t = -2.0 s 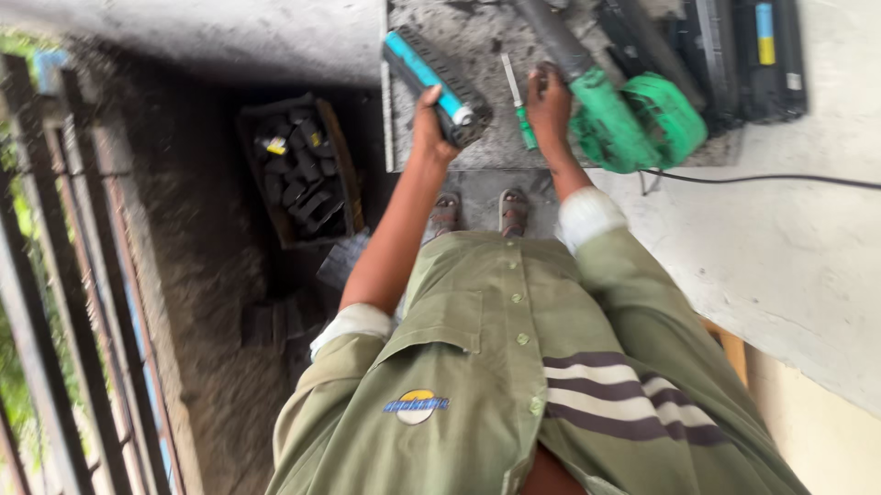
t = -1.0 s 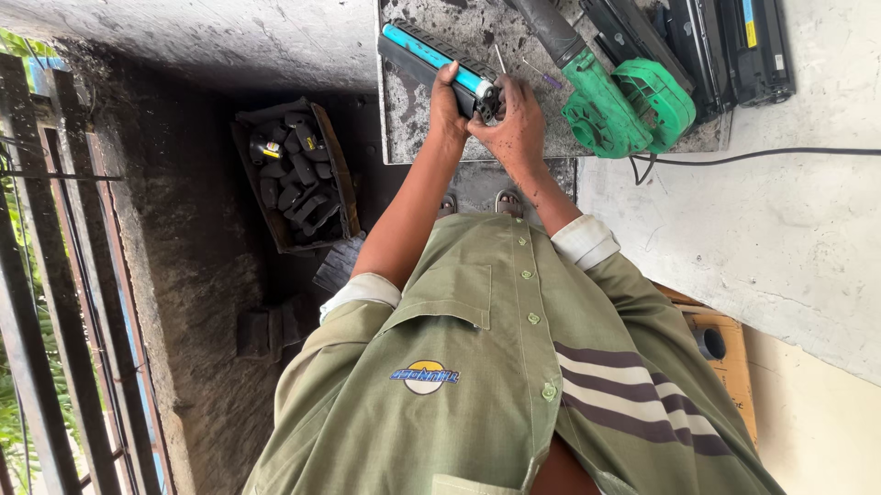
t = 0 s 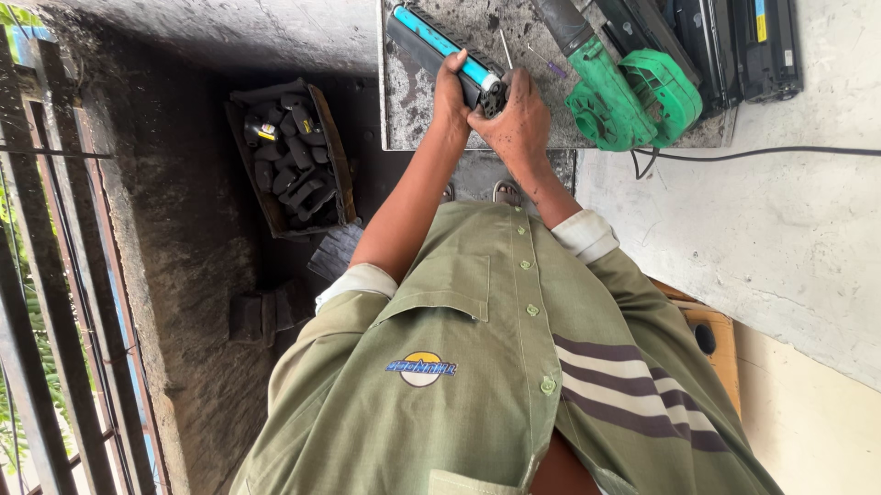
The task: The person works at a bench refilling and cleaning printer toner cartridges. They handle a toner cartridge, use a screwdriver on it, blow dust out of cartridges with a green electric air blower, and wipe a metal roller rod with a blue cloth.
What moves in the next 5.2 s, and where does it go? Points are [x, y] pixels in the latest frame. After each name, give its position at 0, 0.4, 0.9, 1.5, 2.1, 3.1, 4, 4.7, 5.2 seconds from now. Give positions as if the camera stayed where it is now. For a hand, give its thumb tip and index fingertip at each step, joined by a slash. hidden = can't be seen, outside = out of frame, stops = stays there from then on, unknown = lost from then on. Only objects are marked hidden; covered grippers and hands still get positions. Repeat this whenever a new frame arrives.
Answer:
black toner cartridge: [438, 62] [440, 64] [433, 61] [449, 76] [449, 77] [411, 63] [411, 70] [475, 55] [487, 53]
turquoise drum roller: [443, 45] [442, 47] [433, 46] [428, 75] [426, 83] hidden hidden [501, 44] [508, 34]
black cartridge end cap: [493, 96] [491, 98] [527, 94] [532, 78] [538, 58] stops
left hand: [462, 42]/[477, 54] [462, 44]/[475, 52] [448, 43]/[472, 45] [421, 113]/[445, 100] [408, 115]/[417, 52] [384, 34]/[438, 39] [392, 62]/[405, 26] [402, 45]/[429, 37] [462, 50]/[448, 37]
right hand: [476, 108]/[508, 80] [474, 107]/[505, 76] [524, 89]/[530, 71] [480, 71]/[481, 57] [414, 109]/[433, 74] [436, 99]/[442, 66] [463, 85]/[455, 64] [527, 63]/[489, 51] [533, 59]/[499, 46]

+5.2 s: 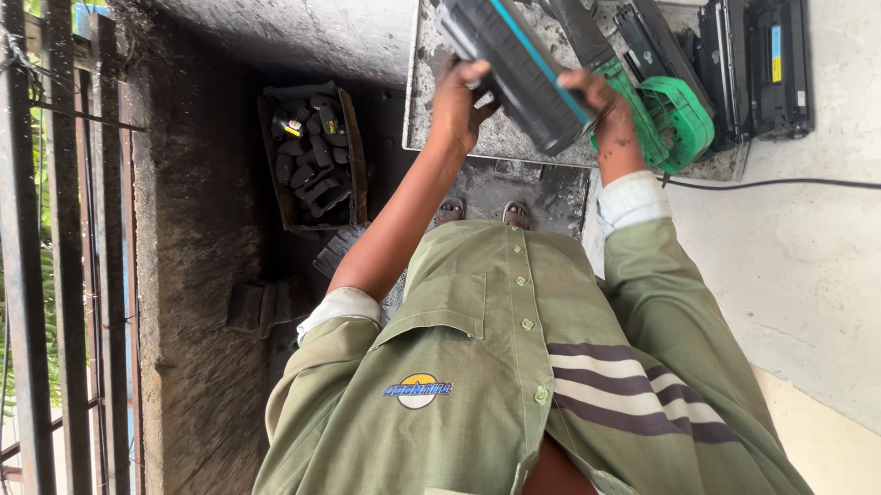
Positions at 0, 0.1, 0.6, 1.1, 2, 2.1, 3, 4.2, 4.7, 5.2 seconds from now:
black toner cartridge: [512, 69] [499, 75] [477, 74] [473, 68] [467, 105] [468, 107] [485, 99] [494, 97] stops
turquoise drum roller: [534, 52] [496, 51] [485, 78] [471, 68] [473, 109] [476, 110] [491, 102] [507, 92] stops
left hand: [489, 60]/[477, 50] [490, 70]/[457, 52] [477, 61]/[440, 42] [473, 73]/[422, 55] [481, 123]/[448, 86] [486, 122]/[446, 83] [488, 82]/[470, 56] [492, 92]/[470, 57] [492, 94]/[475, 39] [485, 95]/[471, 46]
right hand: [555, 78]/[524, 64] [531, 94]/[518, 60] [497, 94]/[505, 65] [501, 127]/[513, 52] [486, 122]/[492, 95] [480, 135]/[489, 107] [493, 168]/[494, 116] [518, 155]/[514, 132] [507, 133]/[523, 132] [506, 137]/[519, 150]

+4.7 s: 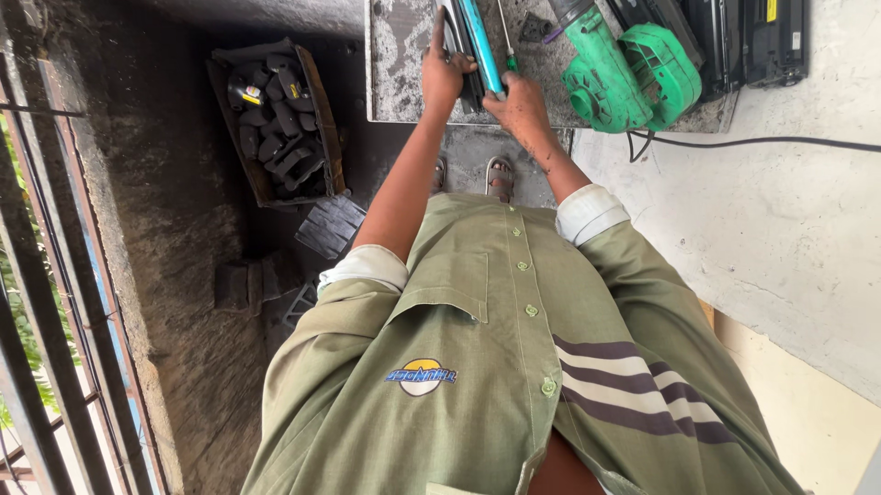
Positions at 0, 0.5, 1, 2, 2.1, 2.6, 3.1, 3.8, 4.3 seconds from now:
left hand: [462, 47]/outside [455, 49]/outside [475, 55]/outside [472, 55]/outside [477, 52]/outside [473, 56]/outside stops
right hand: [482, 90]/[500, 87] [481, 95]/[496, 108] [490, 83]/[492, 92] [483, 92]/[494, 105] [483, 91]/[492, 106] [480, 75]/[472, 81] [485, 74]/[474, 80] [477, 94]/[490, 80] [490, 116]/[509, 95]

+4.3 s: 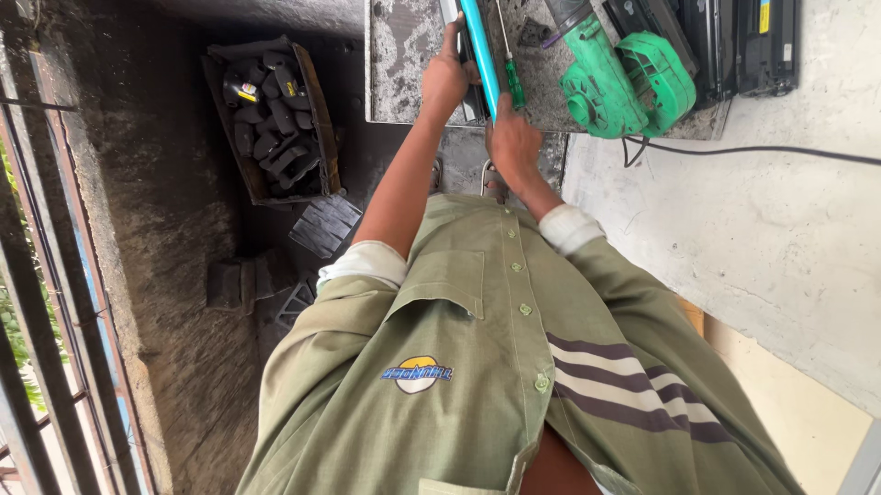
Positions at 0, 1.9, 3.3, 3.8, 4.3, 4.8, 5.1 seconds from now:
black toner cartridge: [464, 49] [445, 77] [453, 55] stops
turquoise drum roller: [483, 55] hidden outside stops
small purple screwdriver: [551, 40] hidden [512, 26] [492, 15] [500, 16] [508, 18] hidden
left hand: [473, 63]/outside [424, 113]/[417, 59] [443, 114]/[412, 57] [434, 120]/[408, 66] [442, 115]/[418, 69] stops
right hand: [487, 119]/[506, 98] [539, 18]/outside [520, 26]/[518, 16] [495, 18]/[492, 8] unknown

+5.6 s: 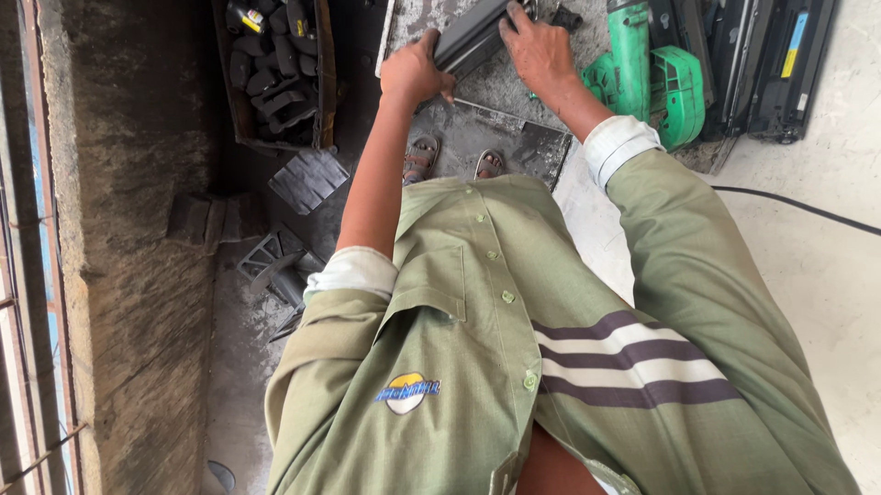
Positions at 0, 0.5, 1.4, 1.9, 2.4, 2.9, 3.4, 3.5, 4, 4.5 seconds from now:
black toner cartridge: [474, 36] [479, 33] [489, 30] [489, 39] [484, 47] [477, 36] [467, 42] [466, 43] [456, 34] [440, 12]
small purple screwdriver: hidden hidden hidden hidden hidden [552, 105] [548, 91] [547, 88] [542, 73] [549, 71]
left hand: [449, 91]/[438, 32] [454, 93]/[438, 36] [455, 97]/[440, 45] [456, 106]/[439, 54] [451, 114]/[438, 56] [443, 102]/[437, 37] [468, 83]/[438, 39] [466, 83]/[433, 49] [468, 71]/[428, 29] [451, 86]/[409, 38]

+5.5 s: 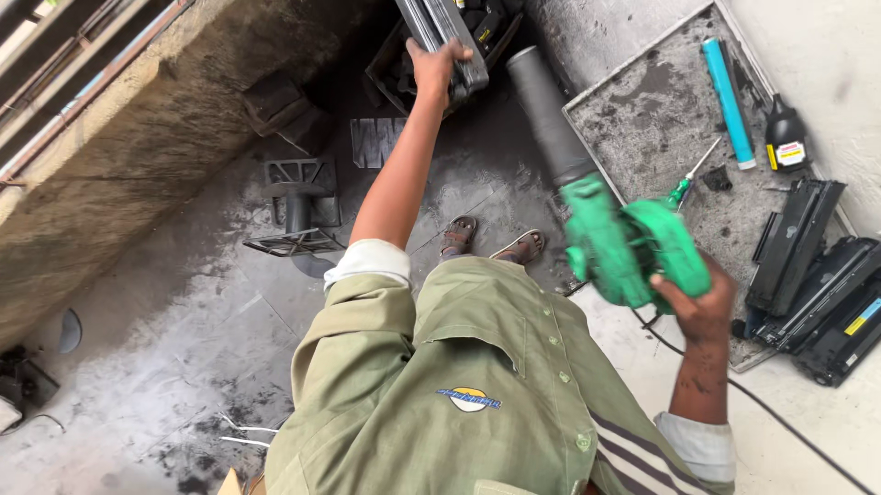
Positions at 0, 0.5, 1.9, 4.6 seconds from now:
black toner cartridge: [440, 30] [434, 35] [432, 95] hidden
green electric air blower: [622, 247] [573, 243] [577, 237] [502, 223]
left hand: [463, 44]/[430, 29] [459, 33]/[424, 40] [391, 107]/[431, 106] unknown
right hand: [654, 279]/[668, 256] [617, 274]/[625, 250] [625, 266]/[637, 245] [532, 231]/[545, 205]

